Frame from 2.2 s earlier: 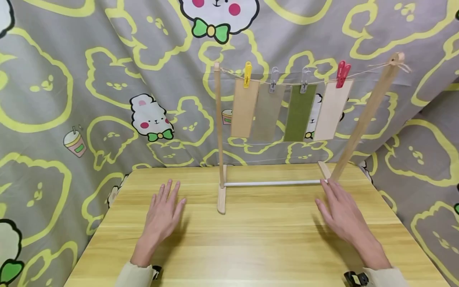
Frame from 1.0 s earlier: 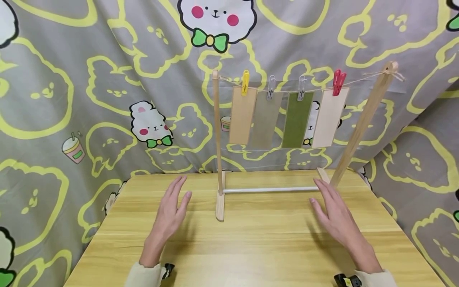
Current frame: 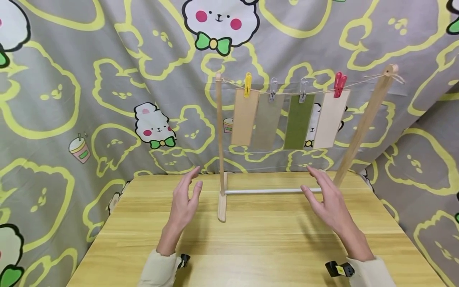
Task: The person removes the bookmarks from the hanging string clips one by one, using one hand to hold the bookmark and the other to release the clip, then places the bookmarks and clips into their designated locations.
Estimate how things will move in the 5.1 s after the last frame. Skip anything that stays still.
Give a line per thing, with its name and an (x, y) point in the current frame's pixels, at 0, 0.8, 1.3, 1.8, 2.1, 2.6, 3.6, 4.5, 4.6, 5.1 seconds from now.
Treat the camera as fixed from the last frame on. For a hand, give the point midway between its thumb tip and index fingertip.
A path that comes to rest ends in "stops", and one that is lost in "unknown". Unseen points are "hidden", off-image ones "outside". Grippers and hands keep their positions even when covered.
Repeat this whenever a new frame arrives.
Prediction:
left hand: (200, 176) (211, 165) (217, 159) (223, 152) (225, 149) (229, 146) (239, 141) stops
right hand: (306, 178) (300, 171) (296, 164) (291, 160) (289, 156) (283, 152) (277, 145) (269, 128) (267, 125) (262, 116)

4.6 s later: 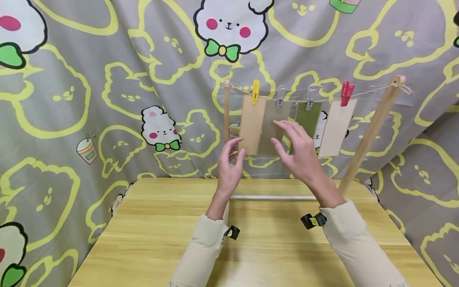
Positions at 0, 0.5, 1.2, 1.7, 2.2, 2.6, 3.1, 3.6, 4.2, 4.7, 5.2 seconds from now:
tan wooden bookmark: (252, 125) (252, 125) (252, 127) (250, 128) (250, 127) (250, 128) (251, 127) (252, 128) (250, 128) (246, 129) (240, 127)
yellow clothespin: (255, 92) (255, 92) (255, 92) (255, 92) (255, 92) (255, 92) (256, 94) (257, 94) (256, 92) (259, 84) (263, 76)
left hand: (244, 144) (244, 144) (242, 144) (239, 144) (239, 144) (239, 144) (241, 145) (241, 144) (240, 145) (235, 146) (231, 145)
right hand: (274, 131) (269, 121) (265, 99) (266, 83) (265, 77) (262, 79) (257, 80) (256, 82) (257, 81) (260, 72) (267, 65)

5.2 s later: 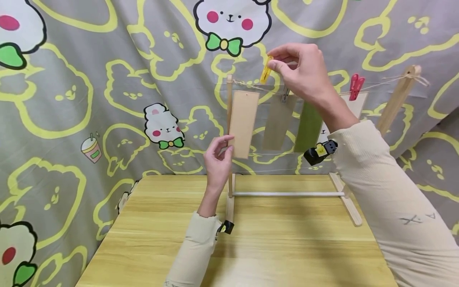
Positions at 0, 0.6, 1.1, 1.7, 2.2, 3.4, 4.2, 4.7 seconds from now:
tan wooden bookmark: (243, 124) (242, 125) (240, 126) (236, 127) (235, 130) (224, 148) (213, 160) (205, 164)
yellow clothespin: (266, 70) (272, 79) (282, 91) (288, 102) (293, 111) (299, 135) (299, 155) (298, 164)
left hand: (234, 142) (232, 143) (232, 146) (229, 147) (227, 151) (217, 169) (208, 181) (199, 185)
right hand: (270, 59) (276, 66) (286, 79) (293, 92) (298, 103) (306, 129) (309, 152) (306, 162)

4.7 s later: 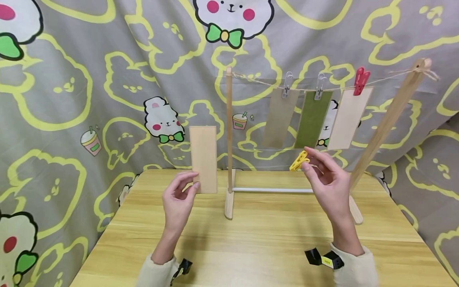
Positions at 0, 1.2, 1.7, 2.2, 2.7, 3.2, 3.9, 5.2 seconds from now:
tan wooden bookmark: (204, 159) (198, 167) (199, 169) (203, 173) (205, 177) (206, 181) (211, 188) (214, 198)
yellow clothespin: (298, 161) (302, 170) (299, 171) (295, 172) (291, 175) (285, 179) (275, 188) (264, 201)
left hand: (197, 180) (192, 186) (194, 188) (197, 191) (199, 194) (200, 196) (204, 201) (207, 207)
right hand: (307, 159) (308, 168) (306, 169) (301, 169) (294, 172) (287, 176) (276, 183) (263, 196)

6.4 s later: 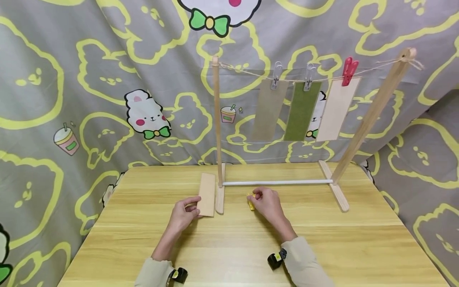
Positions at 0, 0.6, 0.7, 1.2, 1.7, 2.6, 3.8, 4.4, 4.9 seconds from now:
yellow clothespin: (251, 203) (244, 202) (243, 202) (242, 203) stops
left hand: (199, 207) (200, 208) (200, 208) (200, 206) (200, 205) (200, 198) (202, 194) (213, 196) (219, 190)
right hand: (251, 196) (241, 198) (240, 199) (241, 199) (241, 199) (249, 190) (254, 184) (261, 180) (263, 178)

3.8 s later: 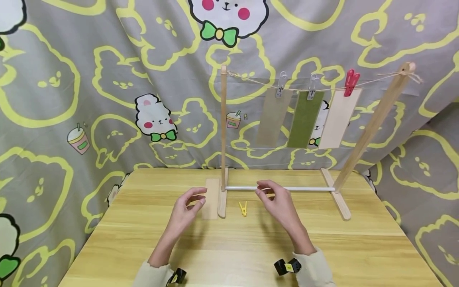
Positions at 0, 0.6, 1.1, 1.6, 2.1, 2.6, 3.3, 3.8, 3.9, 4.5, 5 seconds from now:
left hand: (206, 196) (217, 198) (223, 192) (226, 184) (231, 177) (237, 172) (240, 164) (246, 156) (247, 154) (252, 146) (255, 142)
right hand: (257, 188) (265, 184) (266, 182) (269, 180) (272, 173) (274, 168) (279, 161) (283, 157) (283, 157) (285, 146) (287, 136)

